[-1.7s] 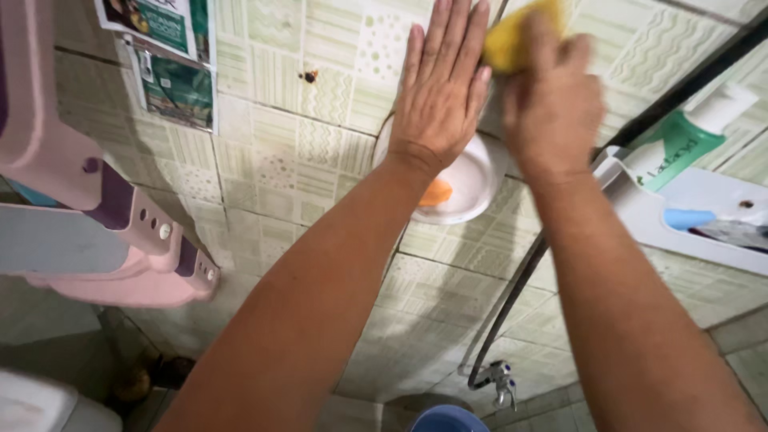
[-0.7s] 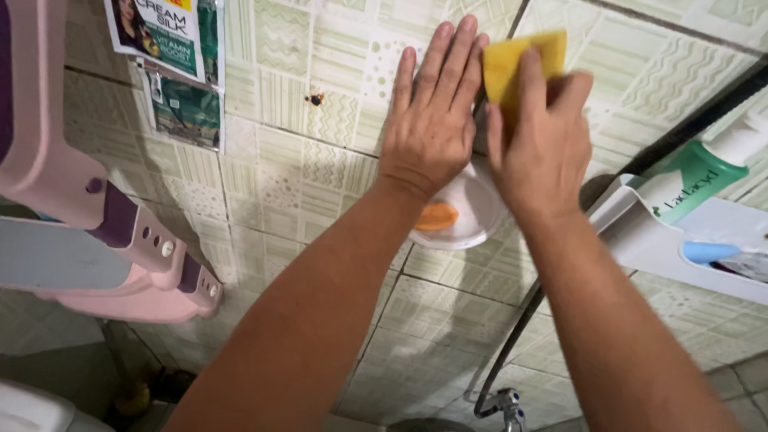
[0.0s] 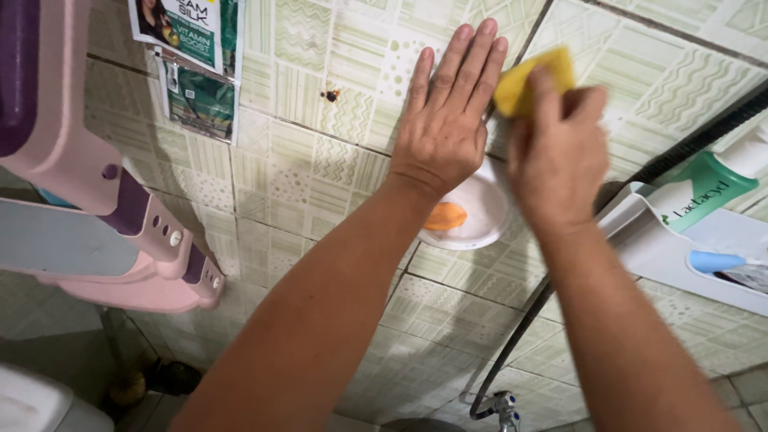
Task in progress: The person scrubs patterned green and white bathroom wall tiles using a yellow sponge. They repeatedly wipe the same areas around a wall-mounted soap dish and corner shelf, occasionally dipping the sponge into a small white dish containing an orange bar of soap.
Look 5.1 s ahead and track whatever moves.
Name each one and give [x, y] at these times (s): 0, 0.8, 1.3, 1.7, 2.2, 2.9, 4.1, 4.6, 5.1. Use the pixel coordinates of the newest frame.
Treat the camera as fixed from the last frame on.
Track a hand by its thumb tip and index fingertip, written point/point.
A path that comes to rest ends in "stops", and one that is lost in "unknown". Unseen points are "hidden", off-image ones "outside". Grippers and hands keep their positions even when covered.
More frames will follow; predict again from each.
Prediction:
yellow sponge: [533, 83] [533, 131] [536, 152] [564, 64] [572, 41] [597, 53] [541, 102] [552, 58] [524, 33]
left hand: [469, 115]/[497, 38] [469, 116]/[497, 37] [461, 112]/[489, 34] [462, 112]/[492, 34] [460, 107]/[493, 32] [467, 106]/[496, 35] [461, 110]/[490, 44] [448, 106]/[479, 36] [448, 98]/[477, 25]
right hand: [529, 122]/[546, 71] [533, 153]/[531, 120] [542, 176]/[549, 144] [556, 116]/[567, 66] [581, 92]/[580, 36] [608, 90]/[606, 33] [552, 132]/[540, 92] [546, 101]/[561, 49] [538, 64]/[530, 11]

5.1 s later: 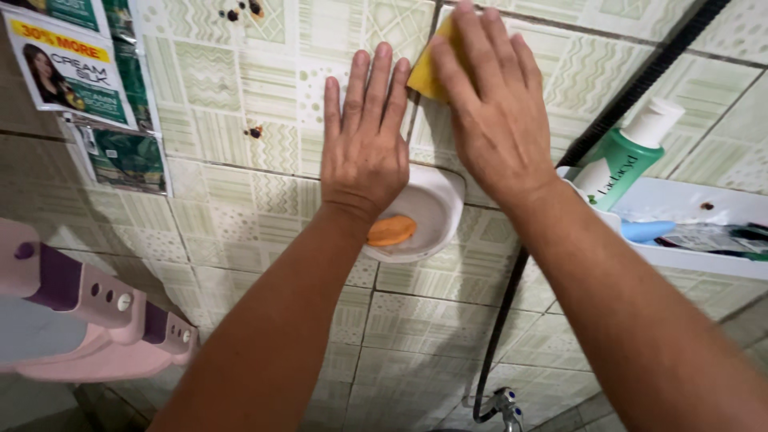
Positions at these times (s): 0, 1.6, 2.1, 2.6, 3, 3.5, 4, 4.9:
yellow sponge: [443, 62] [500, 145] [501, 154] [502, 163] [503, 170] [447, 144] [503, 154] [487, 174]
left hand: [390, 128]/[401, 60] [423, 136]/[418, 144] [416, 140]/[412, 144] [420, 150]/[418, 138] [416, 163]/[420, 127] [414, 159]/[416, 126] [412, 145]/[417, 113] [385, 156]/[391, 89]
right hand: [463, 88]/[443, 44] [496, 168]/[522, 126] unknown

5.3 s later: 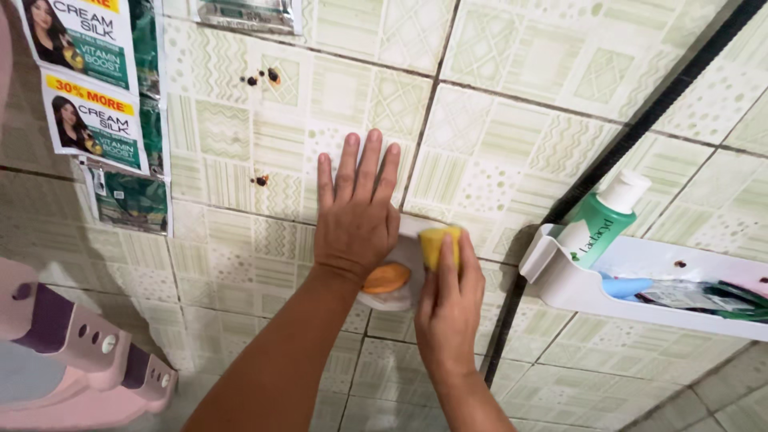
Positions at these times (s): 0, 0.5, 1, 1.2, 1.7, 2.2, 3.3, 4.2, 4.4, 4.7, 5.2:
yellow sponge: [440, 247] [422, 230] [455, 157] [502, 137] [471, 130] [390, 193] [382, 129] [343, 112] [354, 143] [359, 133] [411, 121]
left hand: [388, 201]/[393, 146] [384, 201]/[389, 145] [386, 201]/[392, 147] [387, 201]/[392, 144] [355, 188]/[365, 131] [340, 183]/[347, 132] [418, 154]/[382, 92] [382, 142]/[359, 86] [399, 168]/[378, 108] [394, 165]/[389, 103] [424, 145]/[425, 101]
right hand: [434, 272]/[446, 235] [427, 252]/[426, 215] [450, 186]/[469, 131] [472, 167]/[500, 116] [456, 159]/[472, 109] [390, 214]/[367, 180] [409, 195]/[444, 152] [410, 189]/[442, 147] [410, 190]/[441, 150] [408, 192]/[435, 150] [408, 192]/[434, 149]

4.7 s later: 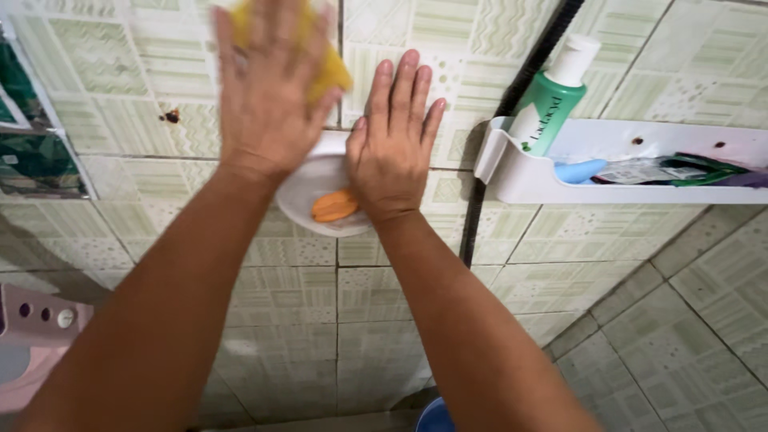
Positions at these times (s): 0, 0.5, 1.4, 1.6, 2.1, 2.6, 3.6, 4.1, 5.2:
yellow sponge: [292, 52] [353, 26] [249, 57] [307, 48] [233, 43] [201, 73] [276, 37] [311, 5] [313, 23]
left hand: [343, 88]/[321, 4] [374, 56]/outside [314, 94]/[279, 14] [349, 110]/[349, 35] [295, 58]/outside [272, 79]/[179, 15] [330, 84]/outside [364, 52]/outside [369, 57]/outside
right hand: [366, 120]/[388, 63] [366, 120]/[388, 61] [367, 119]/[390, 61] [365, 123]/[387, 64] [365, 121]/[388, 61] [369, 119]/[396, 57] [375, 142]/[399, 85] [375, 148]/[397, 89] [390, 138]/[416, 82]

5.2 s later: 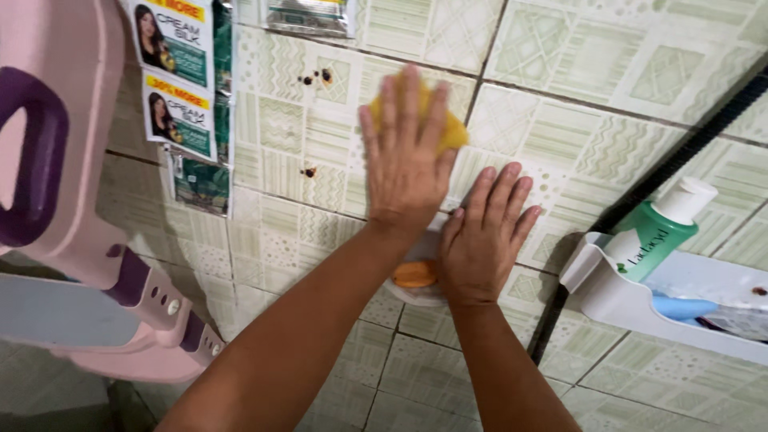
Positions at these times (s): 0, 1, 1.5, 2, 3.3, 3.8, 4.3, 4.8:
yellow sponge: [418, 116] [449, 99] [404, 138] [462, 158] outside outside outside outside
left hand: [455, 145]/[436, 83] [480, 135]/[480, 70] [442, 161]/[419, 105] [474, 194]/[495, 164] [690, 351]/[704, 328] [663, 327]/[665, 305] [667, 325]/[671, 296] [702, 342]/[712, 315]
right hand: [460, 210]/[490, 169] [460, 212]/[490, 170] [461, 212]/[490, 171] [532, 236]/[523, 198] outside outside outside outside

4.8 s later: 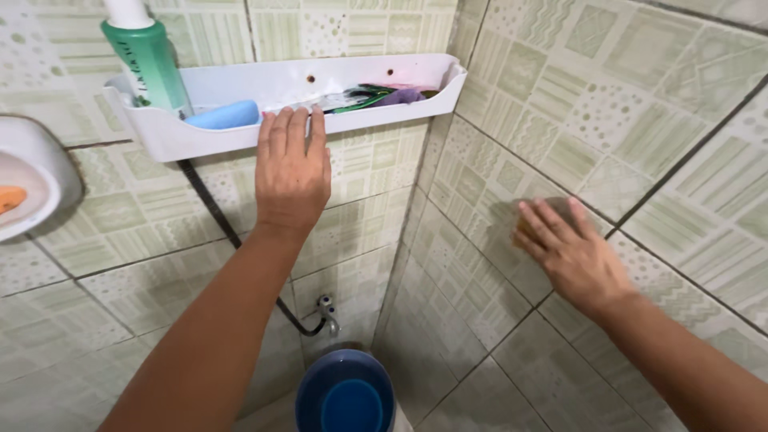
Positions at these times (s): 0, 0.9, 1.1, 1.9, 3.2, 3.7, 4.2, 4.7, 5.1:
yellow sponge: [534, 224] [673, 153] [568, 200] [724, 104] [747, 83] [717, 110] [716, 119] [617, 113] [611, 123]
left hand: [320, 144]/[314, 112] [379, 136]/[384, 104] [457, 156]/[474, 112] [578, 126]/[588, 56] [624, 108]/[624, 81] [646, 106]/[632, 78] [728, 153]/[683, 101] [662, 133]/[601, 78] [658, 155]/[609, 88]
right hand: [561, 260]/[510, 222] [695, 197]/[642, 143] [625, 225]/[553, 184] [713, 169]/[656, 118] [753, 131]/[716, 76] [727, 150]/[691, 92] [749, 159]/[757, 79] [713, 201]/[707, 123] [727, 220]/[669, 150]

